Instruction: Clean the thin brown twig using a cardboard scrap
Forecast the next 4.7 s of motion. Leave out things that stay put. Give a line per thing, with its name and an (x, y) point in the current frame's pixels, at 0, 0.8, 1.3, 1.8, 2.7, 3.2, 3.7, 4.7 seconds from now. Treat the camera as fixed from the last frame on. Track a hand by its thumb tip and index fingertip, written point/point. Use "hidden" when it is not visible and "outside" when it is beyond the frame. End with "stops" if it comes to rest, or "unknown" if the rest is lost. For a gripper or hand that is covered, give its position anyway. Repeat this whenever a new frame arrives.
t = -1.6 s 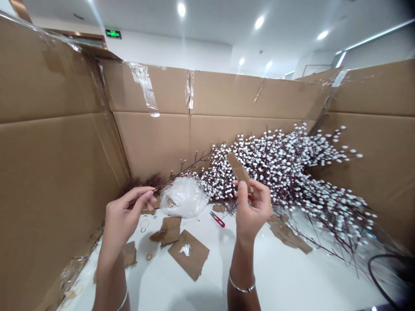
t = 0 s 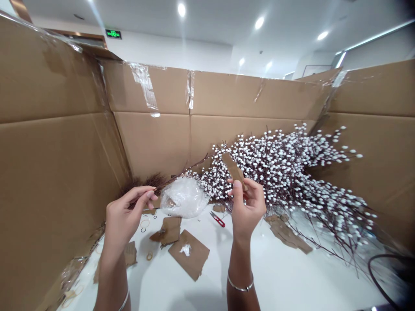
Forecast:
thin brown twig: (185, 171) (185, 172) (184, 166) (172, 161) (188, 157) (211, 152) (213, 152) (187, 159)
narrow cardboard strip: (234, 170) (233, 170) (242, 172) (194, 226) (195, 236) stops
left hand: (151, 193)/(154, 191) (152, 193)/(156, 192) (150, 192)/(152, 190) (145, 188)/(148, 187) (183, 191)/(183, 189) (187, 192)/(187, 194) unknown
right hand: (237, 183)/(240, 180) (237, 183)/(240, 180) (248, 186)/(249, 184) (202, 225)/(201, 229) (186, 179)/(177, 180) (209, 175)/(208, 175) (215, 174)/(213, 177) (193, 183)/(195, 185)

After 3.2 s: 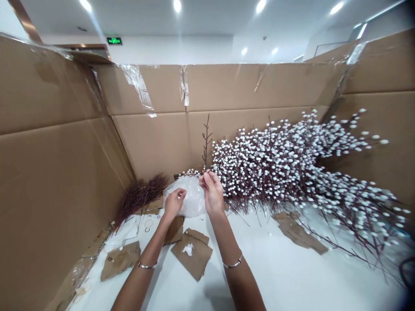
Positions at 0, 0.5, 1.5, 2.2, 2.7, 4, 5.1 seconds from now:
thin brown twig: (206, 149) (208, 148) (180, 158) (180, 160) (178, 160) (178, 160) (172, 161)
right hand: (204, 174)/(205, 173) (211, 172)/(210, 175) (187, 183)/(190, 185) (186, 184)/(190, 185) stops

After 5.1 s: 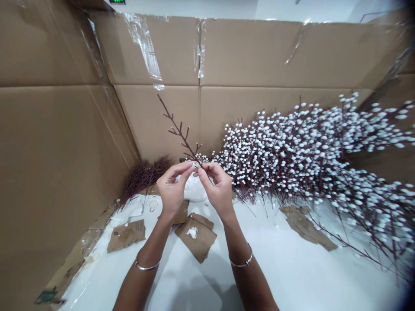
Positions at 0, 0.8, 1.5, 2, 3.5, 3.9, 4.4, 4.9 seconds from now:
thin brown twig: (184, 139) (183, 141) (183, 141) (193, 139) (213, 138) (195, 137) (190, 138) (209, 141)
small white bud: (194, 166) (193, 167) (194, 166) (188, 163) (185, 161) (184, 161) hidden hidden
left hand: (194, 168)/(192, 164) (192, 168)/(192, 166) (193, 168)/(193, 167) (187, 166)/(186, 162) (186, 166)/(182, 161) (184, 164)/(181, 160) (178, 162)/(179, 158) (195, 175)/(202, 172)
right hand: (200, 171)/(200, 171) (199, 171)/(198, 171) (199, 171)/(198, 171) (196, 171)/(196, 170) (194, 170)/(195, 167) (193, 170)/(192, 169) (194, 169)/(193, 169) (205, 165)/(204, 164)

